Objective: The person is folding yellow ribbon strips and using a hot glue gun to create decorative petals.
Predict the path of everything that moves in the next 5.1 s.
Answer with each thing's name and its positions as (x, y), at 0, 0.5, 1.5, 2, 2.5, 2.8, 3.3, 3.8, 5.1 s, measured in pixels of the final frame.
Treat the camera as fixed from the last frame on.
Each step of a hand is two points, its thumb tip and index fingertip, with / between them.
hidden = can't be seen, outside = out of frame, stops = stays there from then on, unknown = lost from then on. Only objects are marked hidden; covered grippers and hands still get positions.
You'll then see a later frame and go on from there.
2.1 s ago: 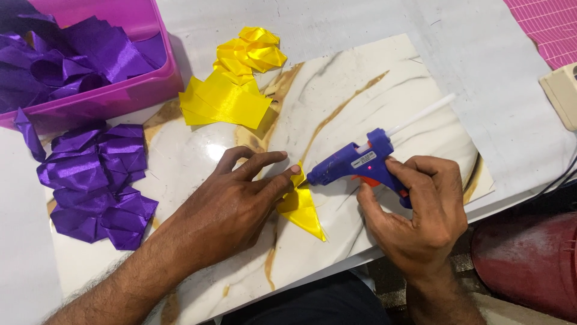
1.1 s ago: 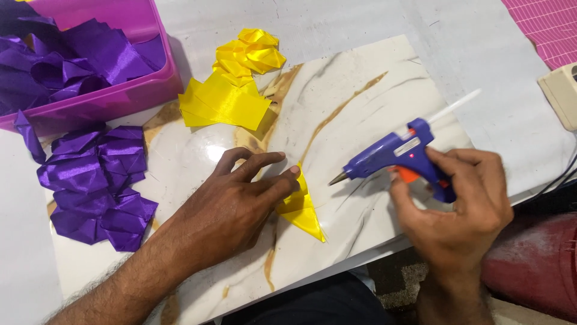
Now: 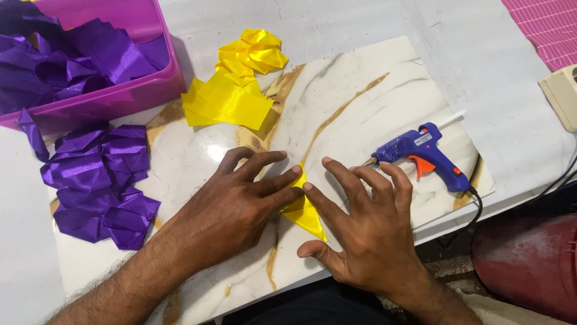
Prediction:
left hand: (270, 204)/(303, 188) (273, 204)/(296, 188) (301, 197)/(290, 198) (296, 194)/(295, 186) (292, 191)/(304, 182) (294, 190)/(302, 172) (294, 189)/(301, 169) (289, 192)/(300, 170) (289, 192)/(301, 170)
right hand: (295, 251)/(307, 188) (294, 250)/(310, 189) (290, 250)/(310, 189) (289, 251)/(310, 190) (288, 251)/(308, 188) (289, 251)/(309, 190) (294, 261)/(305, 181) (287, 260)/(304, 191) (280, 260)/(299, 181)

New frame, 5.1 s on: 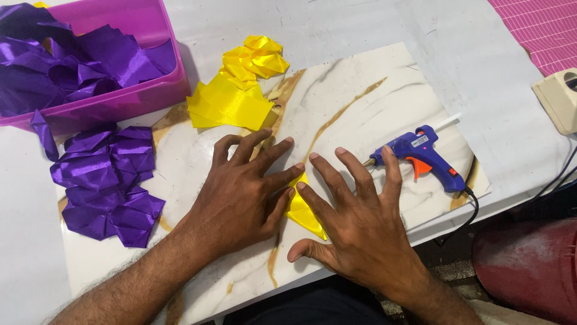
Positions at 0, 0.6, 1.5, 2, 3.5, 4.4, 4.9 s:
folded yellow ribbon petal: (302, 208) (301, 207) (303, 206) (301, 203) (272, 167) (275, 173) (279, 174)
left hand: (290, 191)/(302, 170) (286, 194)/(303, 168) (287, 194)/(302, 170) (285, 194)/(303, 159) (281, 186)/(287, 175) (282, 195)/(291, 172) (284, 199)/(293, 172)
right hand: (281, 256)/(299, 180) (282, 249)/(298, 188) (288, 250)/(309, 189) (301, 241)/(321, 216) (295, 213)/(283, 209) (301, 206)/(293, 200) (292, 214)/(292, 210)

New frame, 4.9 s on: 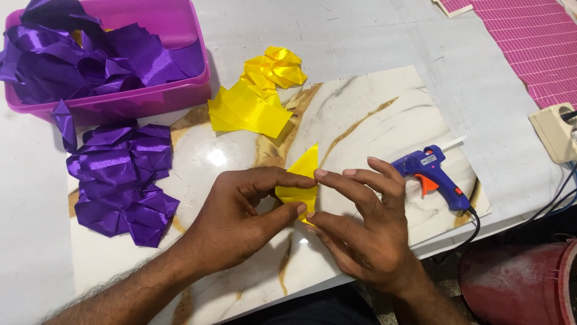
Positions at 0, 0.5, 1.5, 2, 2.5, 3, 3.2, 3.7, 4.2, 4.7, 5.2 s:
folded yellow ribbon petal: (300, 182) (305, 180) (313, 181) (311, 184) (297, 178) (299, 179) (299, 179) (298, 181) (301, 177) (302, 176) (303, 172)
left hand: (304, 206)/(314, 181) (304, 208)/(314, 188) (315, 217)/(320, 188) (306, 219)/(326, 195) (303, 210)/(312, 175) (303, 214)/(311, 179) (306, 214)/(313, 179) (307, 215)/(318, 174) (305, 212)/(315, 172) (305, 209)/(307, 183) (297, 206)/(302, 211)
right hand: (313, 222)/(312, 218) (317, 206)/(321, 206) (320, 205)/(326, 205) (316, 211)/(326, 208) (324, 214)/(329, 201) (316, 209)/(318, 215) (316, 208)/(315, 212) (315, 209)/(315, 213) (317, 208)/(316, 209) stops

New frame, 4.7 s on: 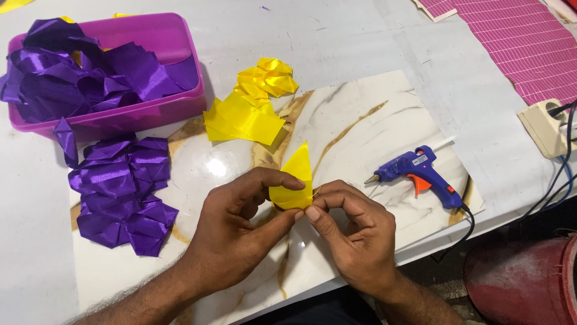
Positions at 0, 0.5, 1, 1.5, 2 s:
folded yellow ribbon petal: (295, 181) (296, 176) (293, 174) (286, 170) (284, 169)
left hand: (299, 212)/(300, 187) (291, 209)/(296, 213) (294, 206)/(298, 202) (287, 203)/(293, 198) (284, 204)/(292, 199)
right hand: (309, 210)/(310, 211) (310, 209)/(313, 210) (331, 218)/(333, 202) (422, 185)/(447, 170) (412, 192)/(433, 178)

